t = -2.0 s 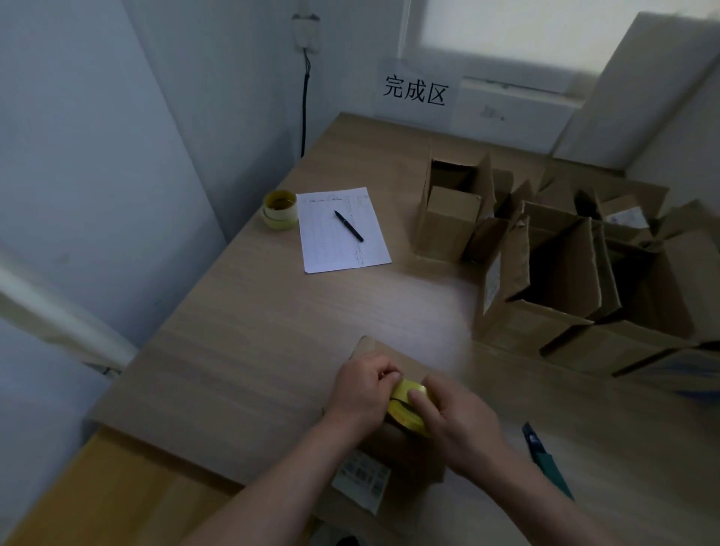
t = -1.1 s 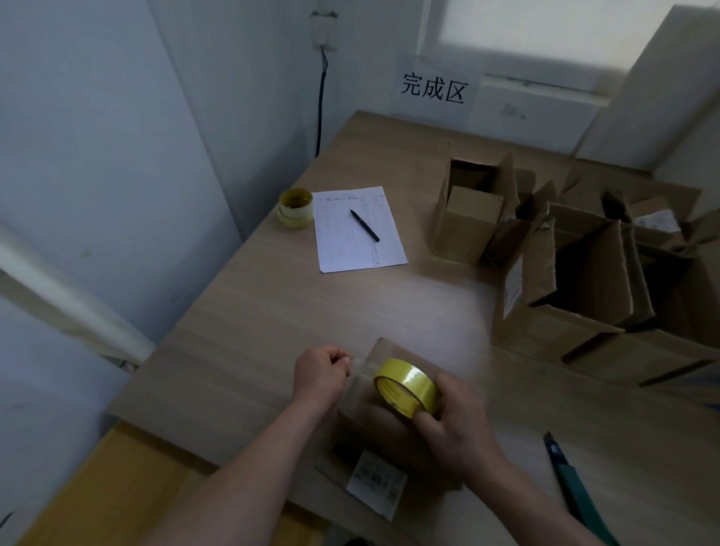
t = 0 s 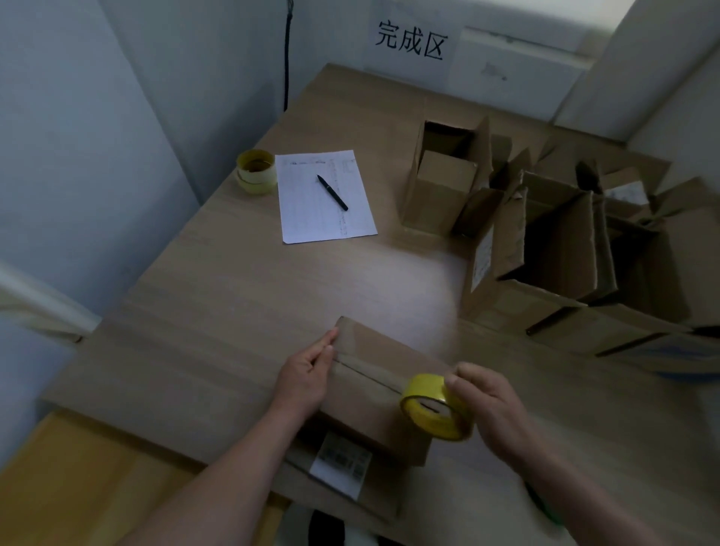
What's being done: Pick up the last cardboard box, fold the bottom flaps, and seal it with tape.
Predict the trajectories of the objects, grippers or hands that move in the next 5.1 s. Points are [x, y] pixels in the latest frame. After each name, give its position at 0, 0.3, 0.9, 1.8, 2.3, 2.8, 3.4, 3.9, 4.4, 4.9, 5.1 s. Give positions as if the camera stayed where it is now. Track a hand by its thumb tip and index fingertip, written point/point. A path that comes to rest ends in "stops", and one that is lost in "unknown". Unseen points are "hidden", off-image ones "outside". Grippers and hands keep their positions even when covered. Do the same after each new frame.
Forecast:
small cardboard box with white label: [369, 403] [374, 405] [372, 376] [387, 348] [387, 349] [386, 345] [386, 345] [386, 345] [386, 345] [381, 337] [385, 338]
yellow tape roll: [435, 408] [464, 415] [418, 471] [383, 451] [378, 459] [381, 457] [383, 456] [378, 451] [377, 450] [349, 486] [354, 458]
green utility knife: [542, 504] [542, 504] [542, 504] [542, 504] [542, 504] [543, 444] [418, 439] [436, 441] [544, 511] stops
left hand: [329, 347]/[335, 331] [330, 346]/[335, 327] [364, 301]/[358, 277] [391, 437]/[379, 413] [390, 417]/[391, 423] [391, 415]/[388, 418] [385, 413]/[385, 424] [387, 410]/[387, 421] [380, 408]/[383, 423] [379, 438]/[377, 446] [373, 408]/[381, 415]
right hand: [441, 379]/[451, 401] [445, 404]/[468, 410] [399, 427]/[399, 377] [398, 409]/[396, 353] [404, 404]/[406, 345] [535, 444]/[530, 429] [416, 433]/[409, 416] [435, 462]/[435, 445] [400, 411]/[405, 367] [374, 404]/[392, 378] [380, 399]/[389, 372]

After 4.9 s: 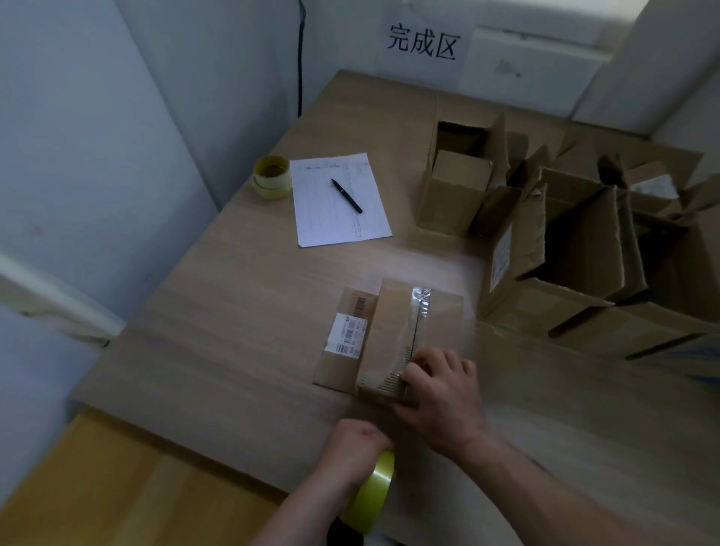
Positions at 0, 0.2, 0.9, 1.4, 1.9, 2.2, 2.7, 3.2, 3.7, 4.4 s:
small cardboard box with white label: [399, 340] [403, 341] [420, 352] [420, 352] [420, 352] [420, 352] [420, 352] [420, 352] [428, 345] [433, 327]
yellow tape roll: [369, 492] [373, 463] [437, 453] [440, 431] [459, 440] [456, 449] [501, 447] [495, 439] hidden hidden
left hand: [398, 444]/[397, 452] [392, 412]/[400, 420] [435, 402]/[454, 395] [410, 387]/[431, 384] [422, 387]/[428, 412] [423, 394]/[426, 415] [359, 379]/[356, 405] [368, 373]/[359, 392] [366, 366]/[378, 327] [401, 396]/[401, 348]
right hand: [393, 408]/[411, 382] [399, 403]/[408, 376] [442, 405]/[426, 394] [426, 388]/[424, 393] [430, 391]/[434, 397] [421, 404]/[421, 406] [484, 429]/[487, 407] [470, 411]/[482, 381] [450, 405]/[443, 361] [437, 419]/[441, 376]

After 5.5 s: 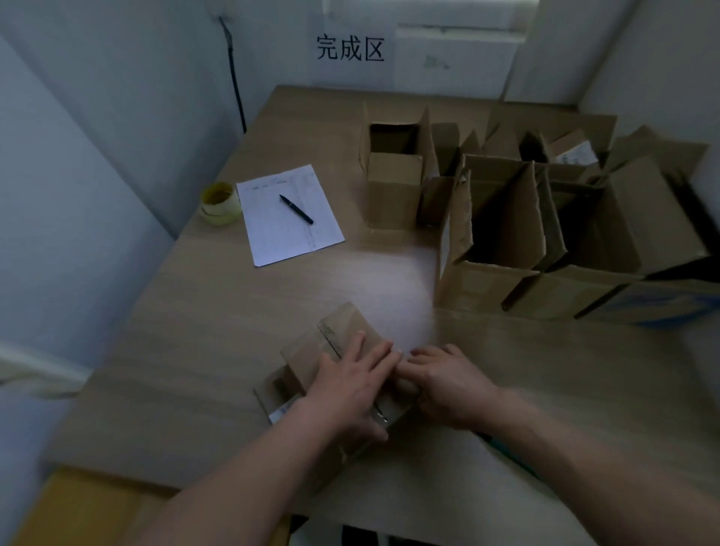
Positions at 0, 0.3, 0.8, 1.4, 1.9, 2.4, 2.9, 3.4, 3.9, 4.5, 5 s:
small cardboard box with white label: [334, 377] [360, 375] [374, 373] [376, 386] [371, 396] [380, 400] [370, 410] [370, 409] [364, 406] [351, 398] [355, 397]
yellow tape roll: hidden [459, 381] [459, 380] [444, 367] [443, 363] [454, 353] [450, 351] [451, 351] [434, 365] hidden hidden
green utility knife: [506, 453] [506, 453] [506, 453] [506, 453] [506, 453] [504, 438] [471, 415] [499, 413] [513, 426] [534, 445] [534, 445]
left hand: [387, 434]/[399, 349] [403, 429]/[409, 361] [438, 399]/[426, 339] [436, 376]/[440, 346] [437, 376]/[432, 365] [437, 379]/[438, 372] [435, 377]/[431, 368] [435, 378]/[434, 371] [435, 376]/[429, 364] [434, 397]/[417, 366] [435, 391]/[419, 364]
right hand: [410, 395]/[388, 367] [468, 410]/[475, 371] [451, 382]/[459, 371] [452, 381]/[449, 365] [444, 359]/[442, 344] [516, 452]/[513, 441] [482, 423]/[472, 408] [502, 423]/[499, 408] [434, 376]/[431, 356] [432, 375]/[422, 373] [432, 379]/[427, 371]

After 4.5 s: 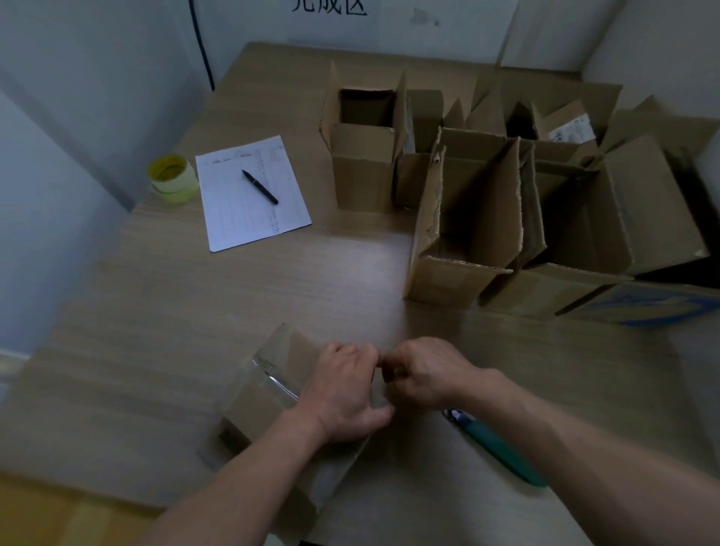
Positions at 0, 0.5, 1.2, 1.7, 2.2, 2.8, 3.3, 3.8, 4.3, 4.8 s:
small cardboard box with white label: [292, 411] [296, 410] [285, 408] [296, 432] [292, 390] [305, 376] [304, 368] [287, 380] stops
yellow tape roll: hidden hidden [432, 351] [460, 391] [411, 413] [403, 433] [384, 478] outside [357, 500] [374, 423]
left hand: [391, 405]/[377, 369] [393, 398]/[378, 367] [384, 391]/[376, 369] [332, 436]/[345, 357] [287, 343]/[235, 328] [343, 449]/[335, 388] [334, 436]/[337, 364] [330, 478]/[321, 504] [263, 447]/[257, 474] [250, 431]/[249, 454]
right hand: [392, 379]/[383, 376] [393, 383]/[389, 374] [429, 358]/[435, 363] [458, 377]/[462, 386] [414, 399]/[412, 416] [404, 417]/[402, 423] [376, 431]/[369, 437] [319, 489]/[313, 501] [326, 512]/[329, 430] [345, 428]/[352, 377]

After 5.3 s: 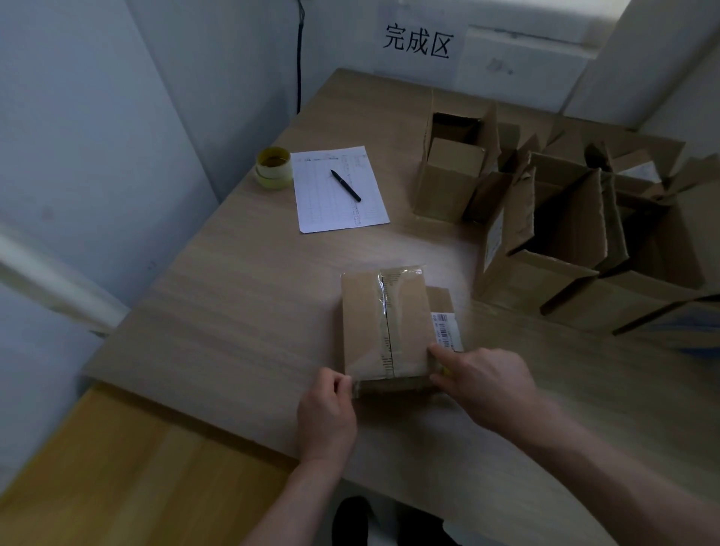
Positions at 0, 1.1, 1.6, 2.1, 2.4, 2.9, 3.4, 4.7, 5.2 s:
small cardboard box with white label: [391, 329] [396, 321] [398, 317] [397, 323] [394, 337] [397, 339] [396, 339] [398, 353] [398, 354]
yellow tape roll: hidden [463, 357] [461, 346] [457, 352] [460, 356] [475, 355] [476, 366] [484, 353] [485, 354]
left hand: [345, 376]/[348, 390] [402, 384]/[403, 342] [387, 385]/[405, 338] [379, 388]/[404, 342] [429, 414]/[403, 372] [451, 400]/[457, 348] [458, 390]/[451, 364] [466, 371]/[464, 358] [465, 370]/[464, 358]
right hand: [427, 369]/[430, 343] [433, 386]/[437, 353] [432, 378]/[435, 358] [431, 384]/[429, 351] [440, 394]/[432, 366] [463, 371]/[472, 358] [481, 380]/[484, 374] [491, 422]/[483, 404] [488, 414]/[482, 402]

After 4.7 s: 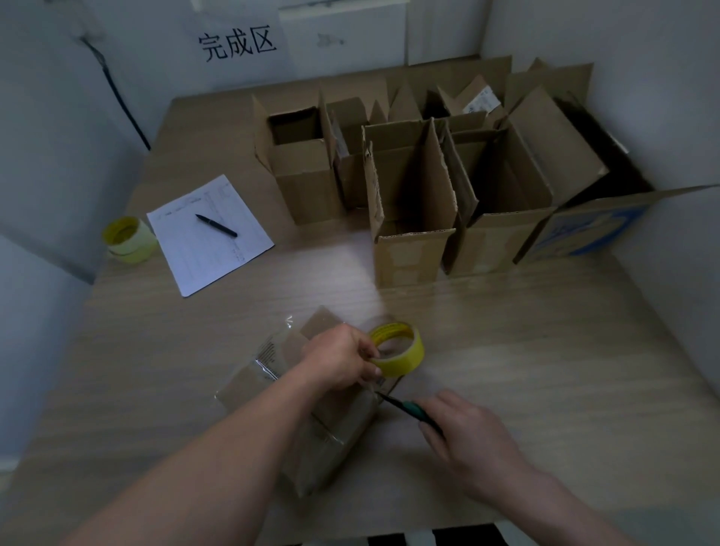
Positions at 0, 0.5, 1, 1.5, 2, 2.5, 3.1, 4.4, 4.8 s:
small cardboard box with white label: [302, 396] [302, 398] [301, 400] [302, 396] [286, 395] stops
yellow tape roll: [395, 348] [395, 348] [394, 348] [387, 342] [380, 348] [423, 307] [438, 344] [483, 338] hidden
green utility knife: [419, 412] [408, 406] [426, 406] [483, 412] stops
left hand: [384, 374]/[377, 361] [383, 373]/[377, 363] [382, 372]/[375, 361] [384, 367]/[378, 350] [380, 408]/[352, 382] [377, 394]/[353, 384] [370, 388]/[357, 387] stops
right hand: [416, 421]/[407, 402] [412, 413]/[407, 400] [428, 411]/[428, 402] [380, 383]/[372, 332] [373, 376]/[357, 369] [397, 333]/[406, 334] [430, 357]/[439, 356] [468, 341]/[475, 343] [517, 359]/[531, 362]

